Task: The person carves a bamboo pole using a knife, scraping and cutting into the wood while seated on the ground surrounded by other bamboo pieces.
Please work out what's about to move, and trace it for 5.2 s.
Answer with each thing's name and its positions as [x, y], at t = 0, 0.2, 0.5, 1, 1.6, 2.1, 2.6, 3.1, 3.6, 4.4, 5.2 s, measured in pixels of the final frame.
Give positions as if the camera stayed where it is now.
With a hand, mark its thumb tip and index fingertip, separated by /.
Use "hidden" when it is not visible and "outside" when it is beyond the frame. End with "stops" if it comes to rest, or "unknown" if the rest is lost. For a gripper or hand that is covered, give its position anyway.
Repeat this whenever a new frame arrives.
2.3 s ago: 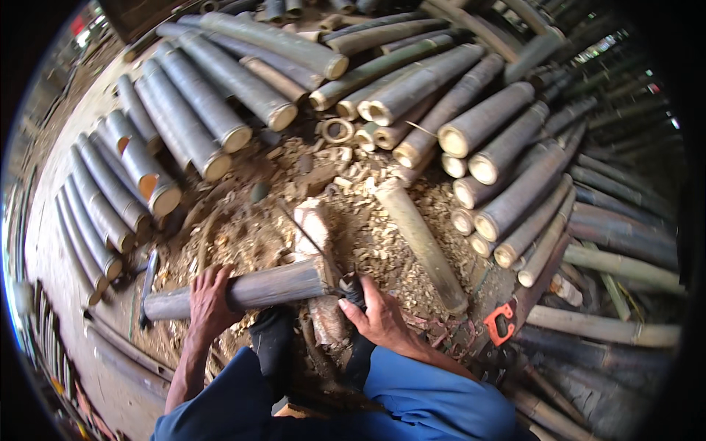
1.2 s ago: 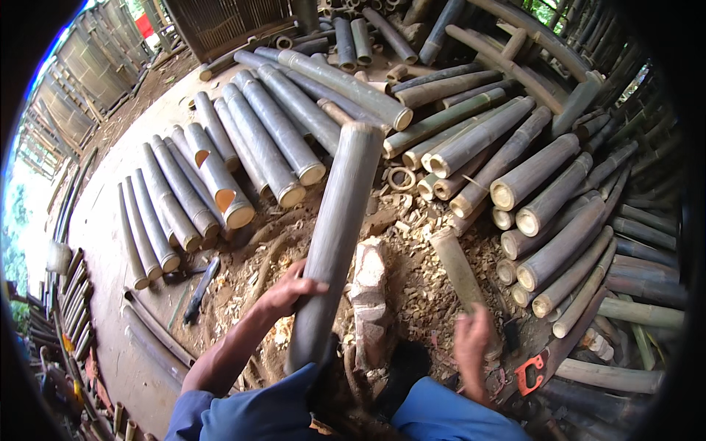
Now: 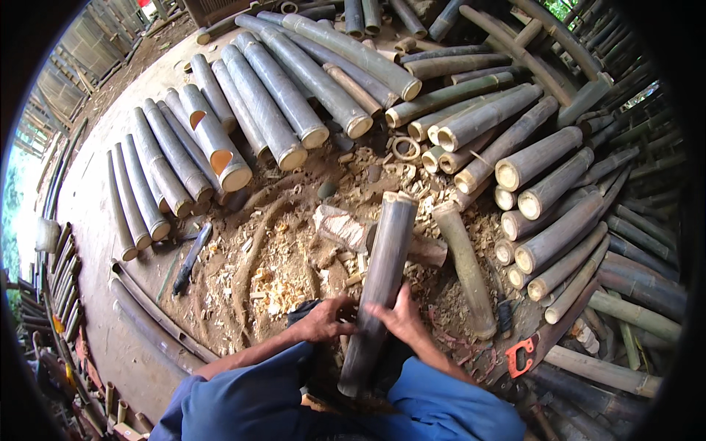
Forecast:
short dark bamboo tube: [381, 289] [382, 292] [394, 282] [426, 235] [378, 311] [376, 312] [370, 307] [370, 307] [370, 307] [372, 311] [370, 319]
wooden support log: [370, 236] [370, 236] [370, 236] [370, 236] [363, 237] [359, 242] [351, 250] [351, 250] [351, 250] [400, 246] [402, 241]
left hand: [356, 331]/[358, 304] [342, 323]/[347, 305] [322, 312]/[326, 300] [320, 298]/[319, 280] [344, 254]/[346, 211] [344, 260]/[339, 213] [246, 270]/[227, 247] [113, 199]/[115, 193] [249, 131]/[248, 118] [350, 263]/[344, 220] [341, 241]/[334, 201]
right hand: [368, 304]/[401, 269] [374, 309]/[383, 274] [405, 273]/[390, 258] [436, 238]/[426, 219] [374, 318]/[380, 295] [369, 315]/[376, 299] [445, 319]/[449, 314] [416, 354]/[424, 342] [398, 381]/[410, 364] [353, 357]/[381, 326] [410, 378]/[415, 368]

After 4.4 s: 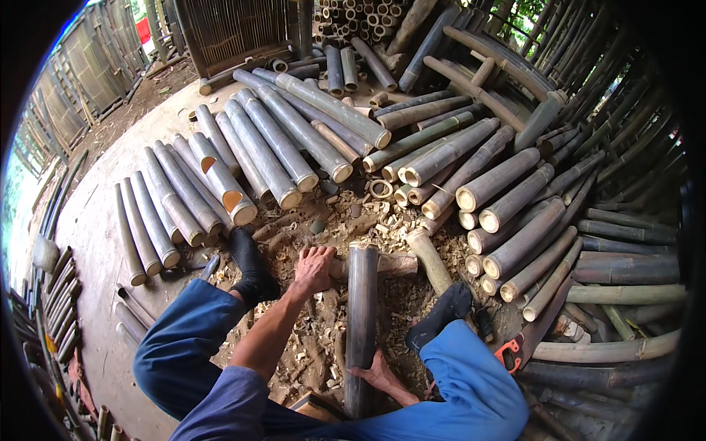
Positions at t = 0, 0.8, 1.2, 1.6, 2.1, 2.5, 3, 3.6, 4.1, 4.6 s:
short dark bamboo tube: [362, 325] [361, 330] [361, 330] [358, 328] [362, 330] [357, 316] [359, 314] [364, 302] stops
wooden support log: [381, 266] [382, 261] [343, 262] stops
pale bamboo mallet: [436, 270] [436, 270] [436, 270] [436, 270] [436, 270] [436, 270] [436, 270] [444, 283] [442, 272] [448, 305]
large black-handled machete: [211, 267] [211, 267] [211, 267] [211, 267] [211, 267] [211, 267] [211, 267] [206, 278] [220, 276] [302, 241]
left hand: [340, 287]/[333, 251] [331, 267]/[324, 234] [332, 309]/[322, 304] [373, 321]/[355, 309] [376, 319]/[354, 312] [365, 316]/[347, 310] [370, 315]/[358, 318] [209, 294]/[197, 283] [222, 293]/[218, 292] [300, 253]/[299, 257]
right hand: [349, 370]/[372, 343] [404, 385]/[408, 378] [519, 434]/outside outside outside [487, 365]/[484, 357] [407, 355]/[406, 342] [450, 312]/[466, 293] [433, 292]/[453, 269] [434, 299]/[464, 288]

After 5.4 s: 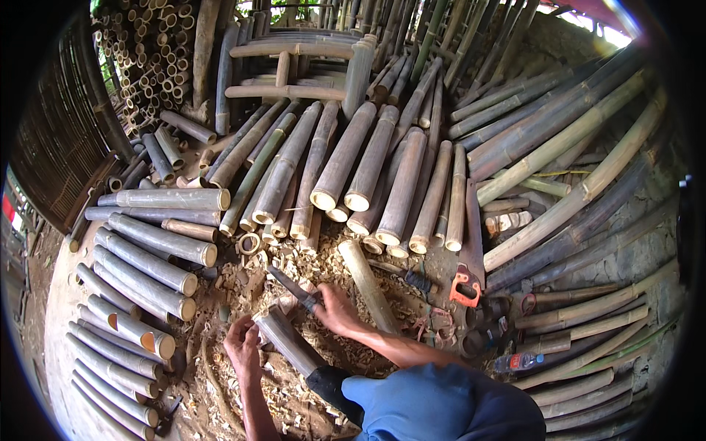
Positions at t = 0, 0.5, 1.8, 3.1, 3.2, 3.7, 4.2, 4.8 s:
long grey-brown bamboo pole: [434, 198] [434, 198] [429, 199] [251, 250] [227, 274] [210, 333] [231, 276] [427, 184]
left hand: [255, 327]/[252, 316] [335, 360]/[330, 350] [337, 362]/[333, 355] [266, 300]/[254, 275] [255, 305]/[248, 281] [207, 320]/[210, 315] [245, 322]/[236, 295] [250, 326]/[249, 312]
right hand: [322, 300]/[326, 284] [461, 241]/[463, 253] [432, 237]/[418, 245] [363, 352]/[358, 316] [361, 357]/[355, 321] [351, 352]/[346, 319] [344, 349]/[350, 313] [411, 235]/[434, 226]

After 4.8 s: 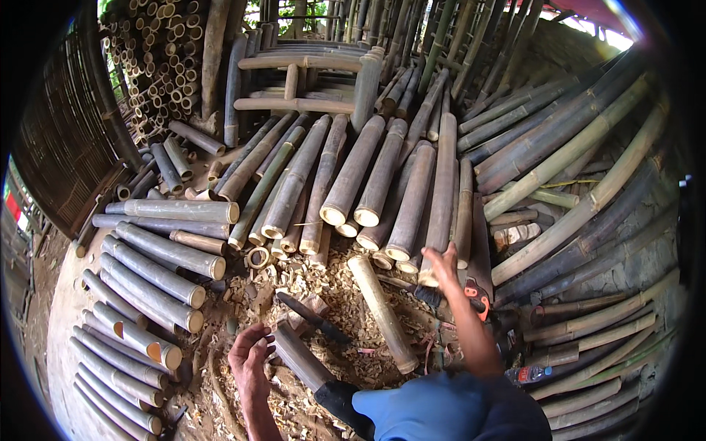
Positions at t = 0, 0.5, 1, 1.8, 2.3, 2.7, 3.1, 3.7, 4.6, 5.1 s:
long grey-brown bamboo pole: [441, 198] [448, 220] [448, 220] [448, 220] [448, 220] [448, 220] [448, 220] [448, 220] [448, 220] [452, 212]
long tan bamboo pole: [464, 212] [461, 215] [458, 186] [215, 348] [253, 319] [266, 327] [227, 327] [234, 312] [471, 216] [468, 223]
left hand: [262, 340]/[262, 326] [271, 342]/[272, 335] [287, 341]/[288, 333] [240, 340]/[243, 333] [288, 332]/[281, 317] [310, 337]/[305, 325] [263, 337]/[264, 330] [251, 336]/[255, 319] [259, 337]/[258, 326] [273, 343]/[271, 332]
right hand: [425, 250]/[448, 241] [460, 244]/[471, 247] [460, 233]/[459, 230] [355, 394]/[338, 360] [338, 365]/[326, 341] [350, 366]/[338, 367] [325, 383]/[318, 343] [348, 390]/[338, 359] [462, 256]/[477, 241] [446, 248]/[444, 251]

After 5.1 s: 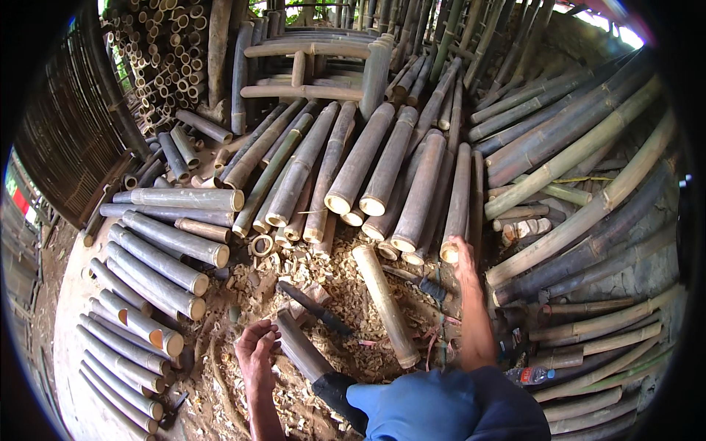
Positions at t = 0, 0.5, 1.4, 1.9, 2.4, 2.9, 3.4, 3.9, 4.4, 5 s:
large black-handled machete: [314, 308] [314, 308] [312, 306] [320, 309] [314, 338] [336, 320] [298, 301] [302, 299] [325, 297] [355, 293]
long grey-brown bamboo pole: [458, 203] [336, 219] [205, 318] [218, 329] [222, 343] [191, 288] [292, 350] [262, 328] [260, 335] [166, 382]
left hand: [269, 332]/[269, 322] [244, 294]/[214, 252] [219, 313]/[218, 305] [235, 339]/[237, 323] [214, 348]/[238, 315] [237, 311]/[222, 282] [368, 325]/[336, 280] [326, 316]/[304, 282] [322, 320]/[293, 282] [159, 372]/[152, 384]
right hand: [452, 239]/[450, 243] [435, 301]/[408, 277] [332, 321]/[338, 307] [336, 316]/[330, 320] [330, 347]/[329, 333] [344, 331]/[341, 328] [325, 341]/[323, 339] [320, 324]/[321, 321] [338, 318]/[340, 315] [371, 287]/[373, 296]

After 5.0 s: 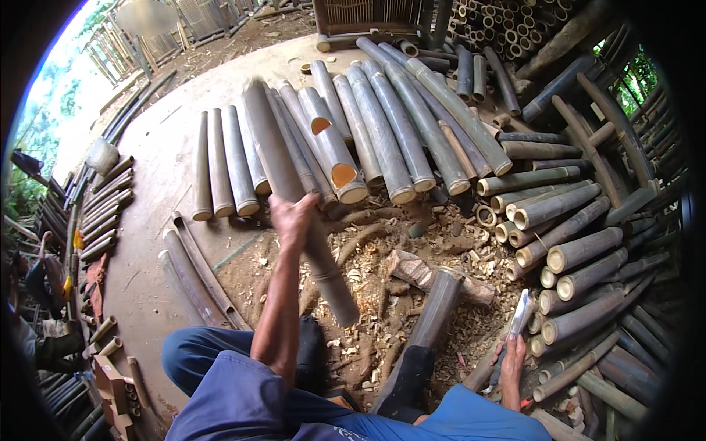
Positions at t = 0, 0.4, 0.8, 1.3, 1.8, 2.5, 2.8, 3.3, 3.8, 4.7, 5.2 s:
pale bamboo mallet: [491, 362] [491, 362] [491, 362] [500, 353] [533, 312] [529, 297] [554, 264] [590, 237] [625, 237] [486, 302] [538, 297]
large black-handled machete: [514, 329] [486, 325] [450, 253] [427, 256] [425, 265] [429, 266] [423, 266] [418, 263] [417, 262] [423, 268] [422, 271]
long grey-brown bamboo pole: [296, 204] [277, 224] [266, 230] stops
left hand: [312, 196]/[288, 194] [322, 226]/[303, 201] [427, 278]/[430, 273] [420, 259]/[407, 252] [423, 268]/[399, 258] [423, 268]/[401, 259] [417, 269]/[399, 259] [417, 269]/[391, 256] [411, 268]/[390, 256] [417, 276]/[395, 265] [401, 276]/[393, 267]
right hand: [513, 334]/[504, 339] [489, 320]/[490, 310] [480, 335]/[503, 330] [482, 371]/[488, 365] [519, 343]/[517, 325] [507, 342]/[520, 308] [528, 324]/[552, 281] [571, 293]/[590, 244] [609, 268]/[612, 227] [471, 330]/[484, 297] [528, 317]/[524, 307]

